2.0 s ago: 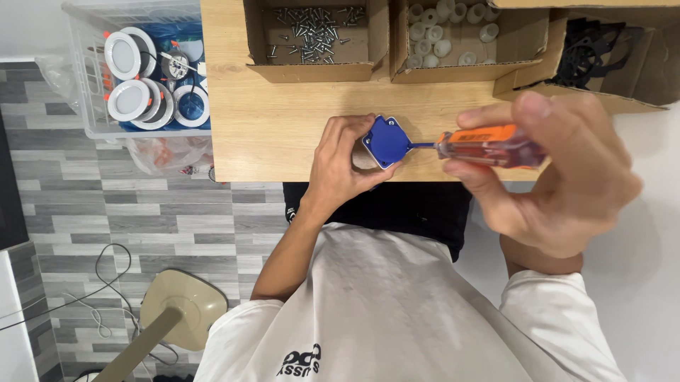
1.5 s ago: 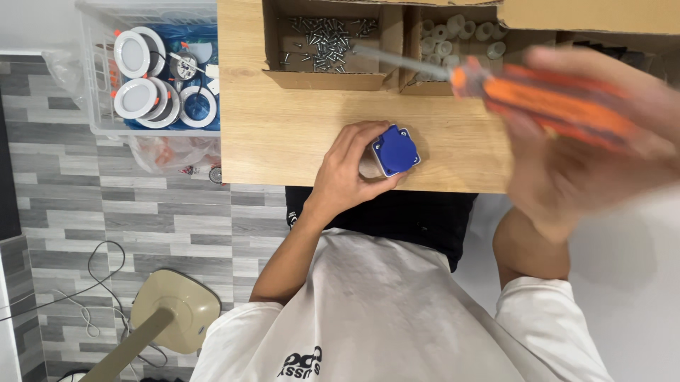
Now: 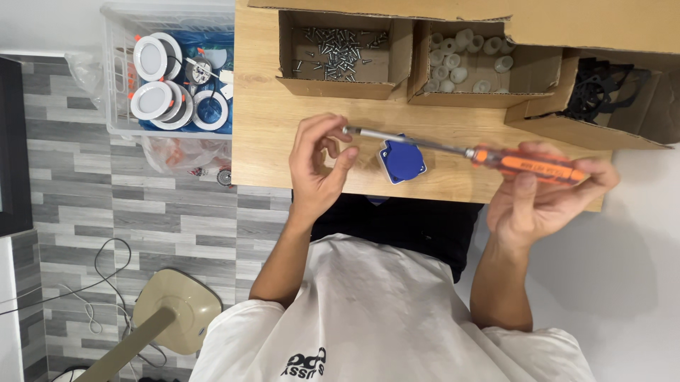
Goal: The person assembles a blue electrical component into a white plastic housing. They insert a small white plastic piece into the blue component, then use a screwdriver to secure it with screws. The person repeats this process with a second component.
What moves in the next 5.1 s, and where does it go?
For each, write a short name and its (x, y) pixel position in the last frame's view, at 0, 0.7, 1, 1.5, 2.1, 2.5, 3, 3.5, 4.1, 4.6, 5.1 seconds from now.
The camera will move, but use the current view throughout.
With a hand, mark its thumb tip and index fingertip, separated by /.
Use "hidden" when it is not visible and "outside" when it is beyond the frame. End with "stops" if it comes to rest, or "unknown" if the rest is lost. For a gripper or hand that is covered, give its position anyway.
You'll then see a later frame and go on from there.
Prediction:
orange-handled screwdriver: (476, 155) (453, 182) (452, 181) (450, 184) (462, 190) (536, 207) (557, 212) (524, 193) (500, 187) (494, 184) (489, 184)
white housing with blue cover: (402, 160) (402, 160) (402, 160) (402, 160) (402, 160) (402, 160) (399, 168) (397, 172) stops
small metal screw: (346, 131) (344, 168) (339, 168) (341, 167) (345, 180) (378, 200) (420, 197) (418, 185) (422, 181) stops
left hand: (355, 148)/(342, 121) (339, 168)/(342, 164) (335, 168)/(335, 167) (333, 170)/(334, 164) (350, 185)/(354, 179) (361, 218)/(381, 183) (409, 185)/(412, 142) (392, 191)/(412, 146) (384, 200)/(414, 148) stops
right hand: (526, 174)/(580, 168) (497, 194)/(532, 187) (496, 192)/(531, 185) (491, 195)/(522, 189) (501, 200)/(538, 192) (597, 216)/outside (644, 239)/(625, 208) (588, 206)/(644, 182) (544, 205)/(647, 181) (482, 195)/(528, 174) (516, 205)/(493, 168)

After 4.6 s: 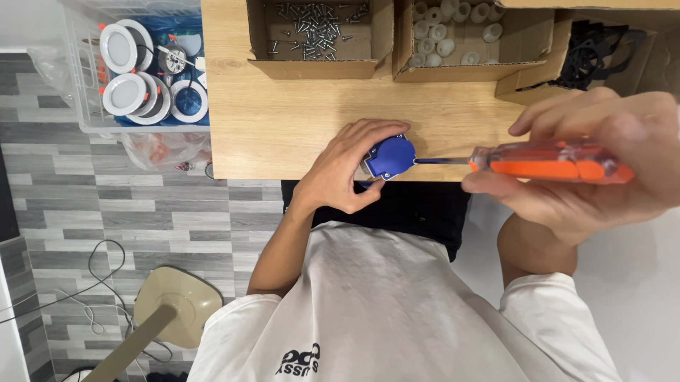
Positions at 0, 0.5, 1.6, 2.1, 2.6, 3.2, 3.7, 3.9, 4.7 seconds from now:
orange-handled screwdriver: (489, 160) (484, 160) (487, 170) (481, 163) (474, 173) (466, 170) (474, 176) (474, 168) (472, 170)
right hand: (476, 172)/(524, 147) (512, 182)/(487, 144) (523, 202)/(482, 147) (476, 188)/(490, 166) (479, 190)/(538, 151) (456, 190)/(526, 164) (431, 202)/(557, 183) (496, 188)/(523, 160) (455, 178)/(565, 182)

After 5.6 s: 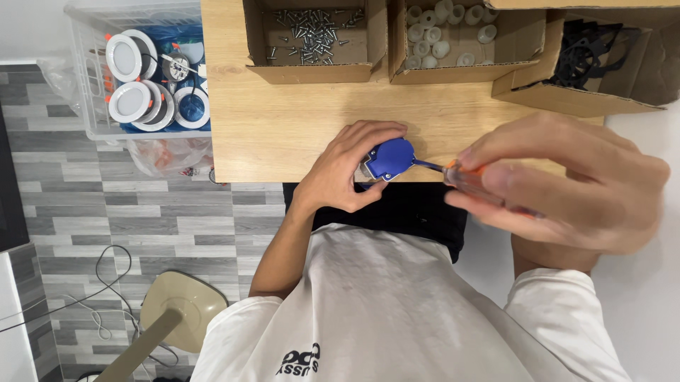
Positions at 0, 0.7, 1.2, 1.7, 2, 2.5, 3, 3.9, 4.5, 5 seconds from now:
orange-handled screwdriver: (459, 175) (461, 174) (457, 170) (457, 175) (459, 181) (458, 173) (465, 188) (455, 181) (459, 160) (479, 152)
left hand: (383, 182)/(404, 134) (383, 183)/(404, 136) (383, 182)/(404, 136) (385, 181)/(404, 135) (385, 181)/(404, 135) (384, 182)/(404, 135) (386, 181)/(404, 135) (394, 181)/(404, 136) (401, 182)/(400, 133) (402, 189)/(399, 136)
right hand: (445, 189)/(502, 188) (483, 194)/(491, 168) (444, 187)/(500, 168) (423, 198)/(507, 171) (482, 192)/(473, 192) (424, 196)/(495, 170) (479, 202)/(466, 184) (490, 197)/(459, 177) (435, 158)/(531, 122) (475, 150)/(591, 91)

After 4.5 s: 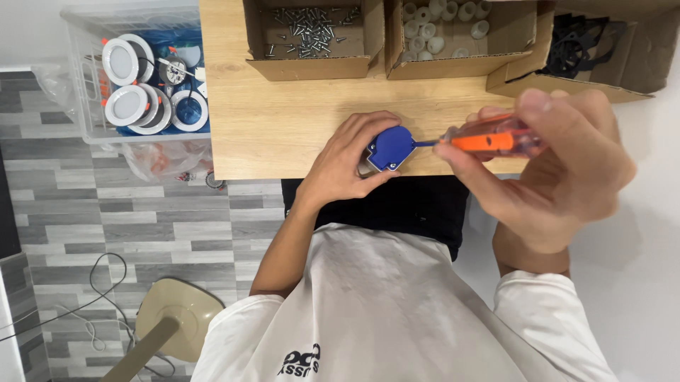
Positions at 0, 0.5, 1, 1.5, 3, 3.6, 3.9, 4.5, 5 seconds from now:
orange-handled screwdriver: (459, 141) (479, 122) (564, 105) (460, 107) stops
left hand: (401, 173)/(399, 124) (402, 179)/(398, 127) (403, 179)/(400, 128) (379, 176)/(394, 123) (397, 168)/(381, 119) (403, 172)/(387, 116) (404, 172)/(384, 108) (389, 167)/(371, 102) (394, 167)/(386, 118)
right hand: (435, 142)/(529, 99) (475, 131)/(585, 67) (587, 145)/(613, 88) (435, 120)/(435, 98) (434, 123)/(444, 102) (403, 162)/(409, 107) (402, 168)/(407, 112) stops

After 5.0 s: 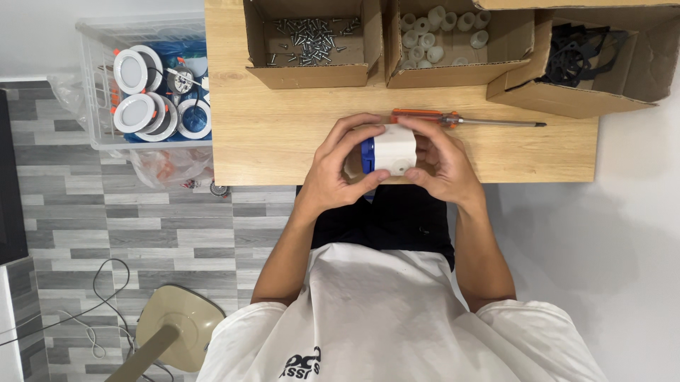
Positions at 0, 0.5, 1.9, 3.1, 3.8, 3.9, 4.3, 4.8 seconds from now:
white housing with blue cover: (389, 151) (388, 151) (389, 154) (366, 170) (183, 107) (201, 105) hidden hidden
left hand: (391, 175)/(383, 126) (387, 176)/(375, 119) (394, 178)/(383, 125) (381, 195)/(370, 147) (185, 99)/(166, 94) (216, 108)/(195, 96) (222, 99)/(219, 85) outside
right hand: (402, 172)/(403, 119) (399, 186)/(408, 116) (396, 180)/(398, 131) (395, 187)/(399, 140) (384, 176)/(377, 148) (383, 174)/(376, 147) (381, 174)/(370, 148) (386, 174)/(375, 153)

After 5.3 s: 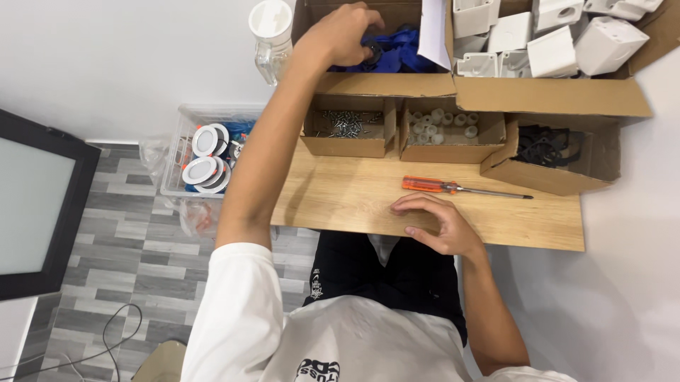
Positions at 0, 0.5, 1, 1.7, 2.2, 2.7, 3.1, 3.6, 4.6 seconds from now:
blue socket component with black core: (372, 51) (377, 45) (361, 14) (369, 191) (395, 209) (395, 209) (397, 211) (395, 214) (397, 204)
black rubber gasket: hidden hidden hidden hidden hidden hidden hidden (565, 148) (409, 208)
left hand: (367, 54)/(379, 27) (361, 59)/(381, 44) (371, 32)/outside (381, 219)/(380, 166) (406, 234)/(402, 190) (410, 234)/(402, 195) (410, 233)/(404, 197) (409, 235)/(402, 197) (399, 217)/(398, 200)
right hand: (404, 229)/(396, 212) (404, 230)/(396, 214) (406, 231)/(396, 216) (408, 229)/(400, 214) (524, 170)/(527, 157) (550, 141)/(553, 151) (543, 150)/(552, 151) (597, 149)/(586, 146) (417, 209)/(417, 214)

